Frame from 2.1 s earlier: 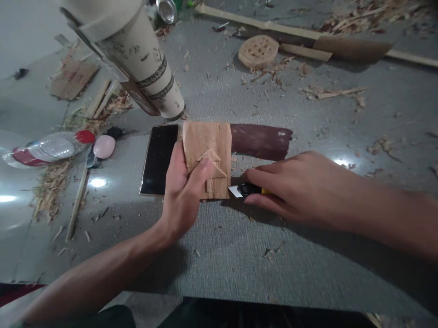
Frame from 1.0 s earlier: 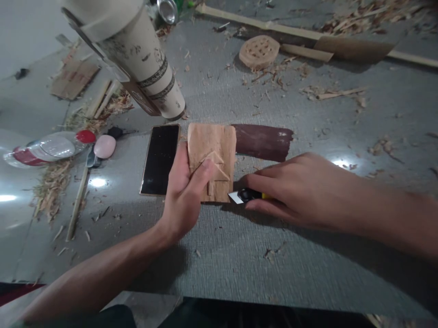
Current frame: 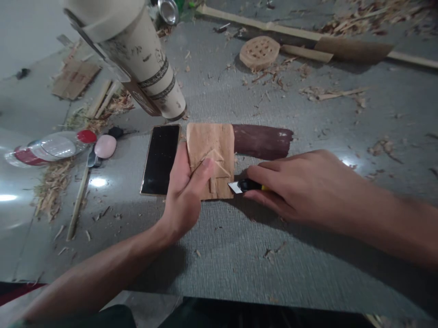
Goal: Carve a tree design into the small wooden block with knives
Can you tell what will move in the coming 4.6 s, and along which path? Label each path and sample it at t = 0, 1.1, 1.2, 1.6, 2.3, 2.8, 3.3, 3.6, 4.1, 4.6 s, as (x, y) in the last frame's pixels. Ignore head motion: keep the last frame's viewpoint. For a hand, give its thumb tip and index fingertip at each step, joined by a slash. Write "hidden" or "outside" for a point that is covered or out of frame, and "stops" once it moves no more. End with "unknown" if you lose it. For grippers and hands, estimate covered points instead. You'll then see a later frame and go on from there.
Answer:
left hand: (213, 154)/(210, 145) (214, 161)/(209, 153) (214, 160)/(208, 153) (214, 160)/(208, 152) (213, 158)/(207, 152) (213, 158)/(208, 152) (212, 158)/(208, 152) (212, 157)/(208, 152) (213, 160)/(211, 157) (217, 160)/(214, 156)
right hand: (243, 189)/(257, 186) (246, 189)/(262, 192) (245, 189)/(261, 191) (246, 187)/(261, 189) (248, 185)/(258, 188) (247, 187)/(258, 188) (246, 189)/(256, 190) (247, 189)/(255, 191) (246, 194)/(251, 196) (245, 195)/(252, 197)

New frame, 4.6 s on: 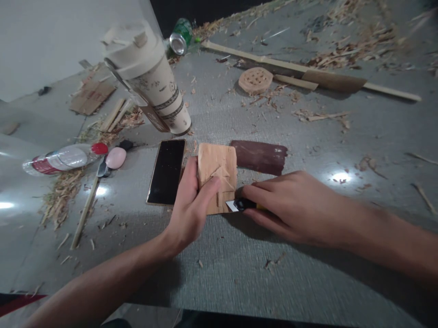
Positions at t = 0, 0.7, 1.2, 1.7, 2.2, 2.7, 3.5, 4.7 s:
yellow and black utility knife: (248, 204) (247, 208) (246, 204) (249, 194) (246, 203) (249, 193) (246, 203) (250, 198)
right hand: (245, 206)/(252, 207) (245, 208)/(252, 210) (244, 204)/(249, 204) (247, 197)/(254, 197) (245, 204)/(253, 206) (247, 195)/(257, 196) (246, 201)/(254, 202) (247, 200)/(250, 200)

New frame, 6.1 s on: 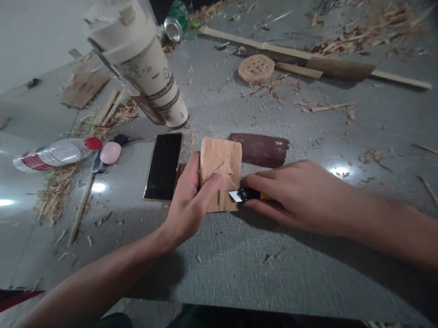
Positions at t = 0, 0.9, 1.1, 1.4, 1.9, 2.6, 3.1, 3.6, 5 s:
left hand: (223, 172)/(221, 167) (223, 172)/(219, 170) (223, 172)/(220, 167) (222, 172)/(220, 167) (224, 173)/(220, 168) (229, 174)/(223, 167) (225, 172)/(222, 164) (224, 174)/(221, 164) (215, 165)/(211, 156)
right hand: (246, 198)/(257, 199) (250, 199)/(257, 197) (251, 199)/(257, 198) (252, 199)/(256, 197) (257, 199)/(256, 197) stops

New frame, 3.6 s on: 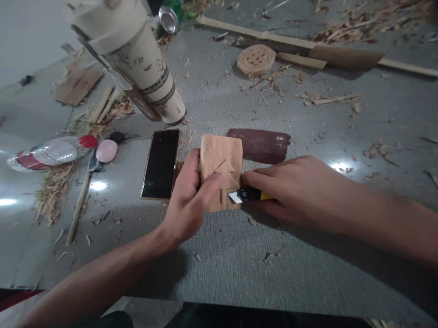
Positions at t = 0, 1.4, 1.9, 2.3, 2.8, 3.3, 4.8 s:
small carved wooden block: (221, 172) (212, 168) (214, 169) (213, 169) (216, 169) (217, 170) (214, 172)
yellow and black utility knife: (252, 195) (252, 195) (252, 197) (251, 203) (250, 204) (248, 203) (254, 184)
left hand: (222, 171)/(219, 161) (213, 161)/(209, 153) (216, 164)/(210, 157) (215, 163)/(209, 161) (217, 165)/(212, 162) (216, 165)/(219, 160) (212, 165)/(213, 154)
right hand: (255, 194)/(253, 193) (257, 196)/(256, 195) (242, 205)/(254, 197) (241, 210)/(254, 204) (240, 208)/(255, 205) (239, 207)/(257, 205) (242, 190)/(260, 191)

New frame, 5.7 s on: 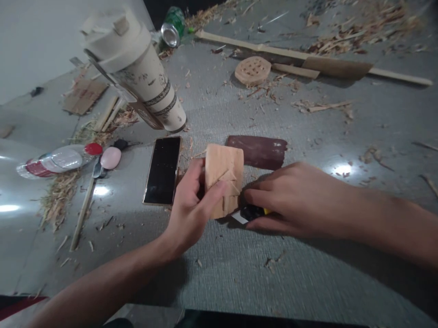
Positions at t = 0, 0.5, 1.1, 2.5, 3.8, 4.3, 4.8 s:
small carved wooden block: (223, 180) (232, 186) (218, 178) (218, 183) stops
left hand: (227, 178)/(221, 171) (238, 196)/(227, 164) (213, 173)/(197, 158) (211, 176)/(206, 170) stops
right hand: (244, 220)/(254, 206) (244, 220)/(255, 206) (247, 216)/(251, 205) (248, 210)/(252, 203) stops

